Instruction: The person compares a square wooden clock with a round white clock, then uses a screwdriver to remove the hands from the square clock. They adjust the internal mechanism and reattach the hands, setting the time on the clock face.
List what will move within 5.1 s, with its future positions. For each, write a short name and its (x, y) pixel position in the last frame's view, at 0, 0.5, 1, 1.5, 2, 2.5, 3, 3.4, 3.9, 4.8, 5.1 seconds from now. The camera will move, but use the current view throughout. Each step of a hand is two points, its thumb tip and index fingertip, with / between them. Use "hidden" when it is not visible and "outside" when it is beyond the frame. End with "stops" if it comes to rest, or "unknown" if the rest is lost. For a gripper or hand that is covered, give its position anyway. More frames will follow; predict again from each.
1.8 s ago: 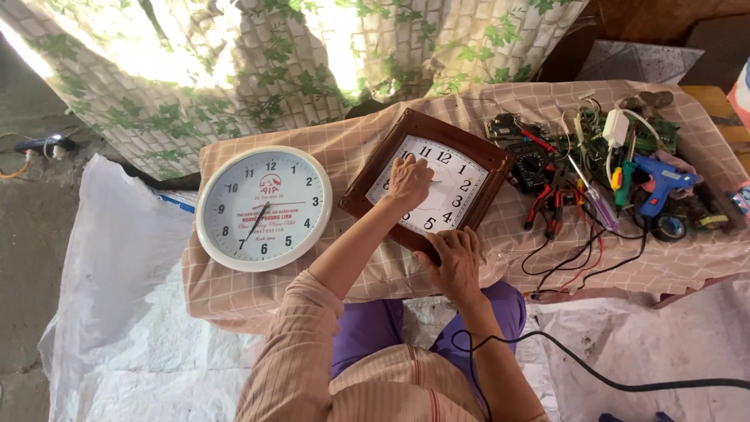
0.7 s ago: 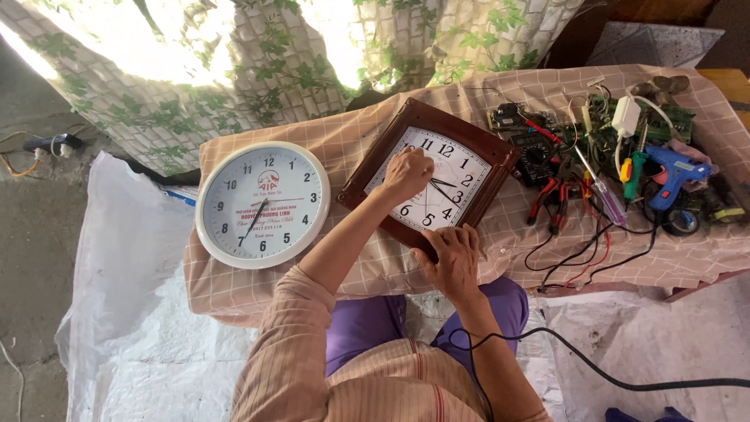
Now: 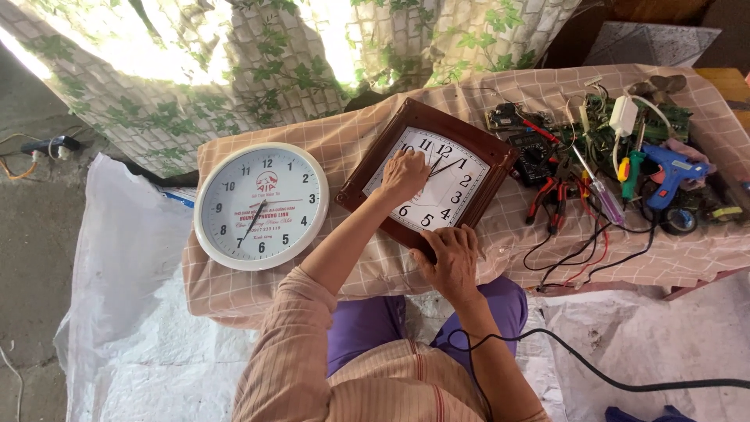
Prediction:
long black minute hand: (449, 166) (451, 174) (449, 182) (447, 170) (443, 173) hidden hidden hidden hidden (412, 206) (406, 204)
short black hour hand: (437, 165) (441, 167) (441, 168) (437, 167) (433, 166) hidden hidden hidden hidden (424, 194) (425, 197)
left hand: (428, 168)/(418, 168) (424, 179)/(424, 176) (420, 184)/(423, 181) (427, 178)/(422, 175) (425, 180)/(420, 177) (427, 175)/(420, 175) (420, 172)/(425, 171) (427, 179)/(423, 177) (429, 177)/(424, 174) (417, 186)/(418, 184) (416, 183)/(420, 180)
right hand: (411, 251)/(422, 234) (410, 251)/(422, 234) (412, 252)/(422, 235) (412, 251)/(421, 234) (410, 250)/(420, 233) (409, 251)/(419, 233) (410, 251)/(419, 232) (409, 251)/(420, 234) (409, 252)/(420, 235) (411, 248)/(422, 231) (417, 223)/(426, 209)

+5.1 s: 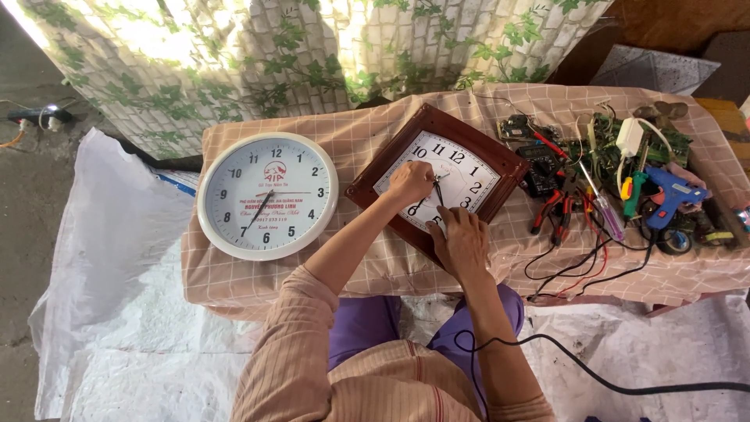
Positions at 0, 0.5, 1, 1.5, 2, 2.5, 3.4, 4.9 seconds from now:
long black minute hand: (421, 203) (427, 207) (427, 207) (427, 207) (427, 207) (427, 207) hidden (459, 189)
short black hour hand: (439, 196) (439, 196) (439, 196) (439, 196) (443, 195) (445, 194) (451, 190) (455, 179)
left hand: (426, 184)/(430, 181) (437, 179)/(434, 178) stops
right hand: (429, 223)/(439, 210) (425, 225)/(436, 212) (423, 219)/(432, 208) (422, 220)/(430, 209) (423, 219)/(430, 208) (423, 221)/(431, 208) (434, 218)/(448, 194) (431, 220)/(434, 206)

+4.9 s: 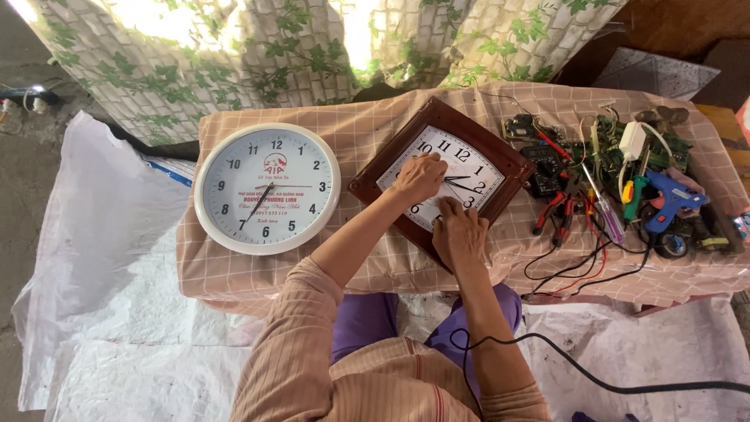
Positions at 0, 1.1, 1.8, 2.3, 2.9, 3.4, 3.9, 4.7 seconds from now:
long black minute hand: (464, 188) (456, 163) (453, 159) (455, 165) (458, 168) (460, 180) hidden hidden
short black hour hand: (458, 177) hidden hidden hidden hidden (438, 168) stops
right hand: (435, 218)/(438, 203) (436, 221)/(440, 199) (447, 219)/(439, 197) (435, 220)/(440, 197) (437, 218)/(441, 198) (439, 216)/(445, 210) (442, 179)/(446, 176) (444, 179)/(446, 173)

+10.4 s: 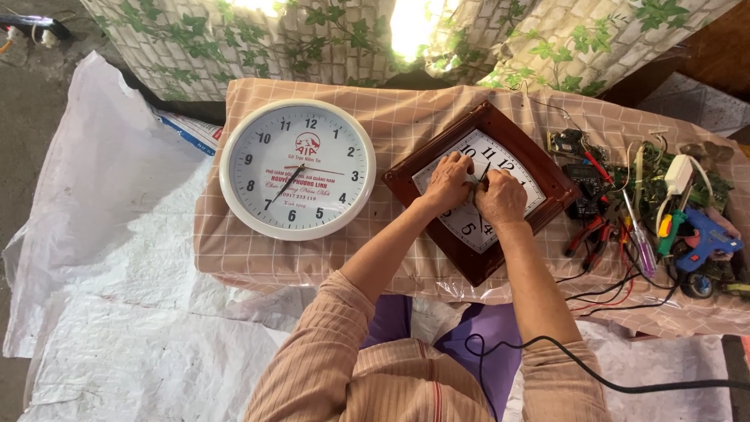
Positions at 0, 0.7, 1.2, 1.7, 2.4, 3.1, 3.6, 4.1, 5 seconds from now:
long black minute hand: (480, 220) hidden hidden hidden hidden hidden (503, 211) (503, 204) (500, 180)
short black hour hand: (486, 171) (483, 173) (480, 171) (480, 172) (480, 172) (477, 185) hidden hidden hidden
left hand: (469, 187)/(470, 171) (469, 189)/(480, 181) (466, 188)/(478, 179) (468, 189)/(479, 183) (467, 191)/(478, 182) (477, 191)/(482, 187) stops
right hand: (480, 187)/(487, 186) (481, 191)/(485, 192) (491, 194)/(487, 190) (491, 192)/(486, 188) (492, 192)/(489, 190) (488, 222)/(493, 215) (457, 282)/(474, 259) (447, 286)/(462, 258) (452, 284)/(464, 260)

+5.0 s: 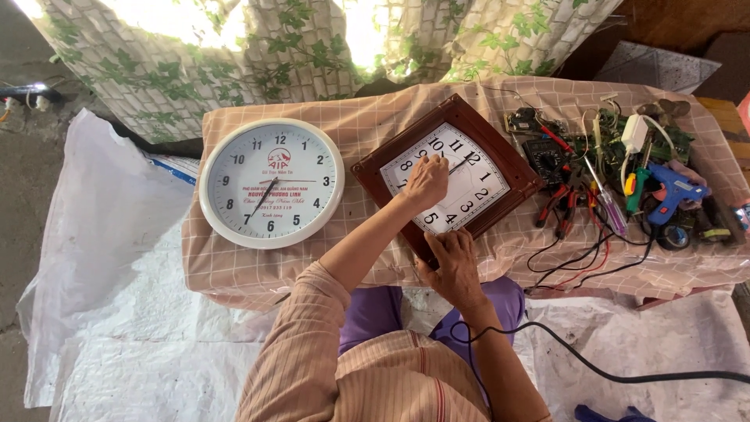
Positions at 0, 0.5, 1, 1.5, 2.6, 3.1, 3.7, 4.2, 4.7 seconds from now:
left hand: (442, 178)/(442, 173) (447, 179)/(441, 170) (446, 179)/(442, 172) (444, 175)/(439, 170) (426, 194)/(427, 198) (422, 198)/(423, 203) (422, 200)/(424, 202) (428, 207)/(430, 208) (433, 211)/(434, 212)
right hand: (418, 259)/(426, 235) (417, 259)/(425, 234) (418, 258)/(426, 234) (419, 258)/(426, 234) (439, 207)/(441, 195) (429, 197)/(427, 191) (424, 197)/(422, 188) (435, 206)/(446, 189) (444, 206)/(449, 197)

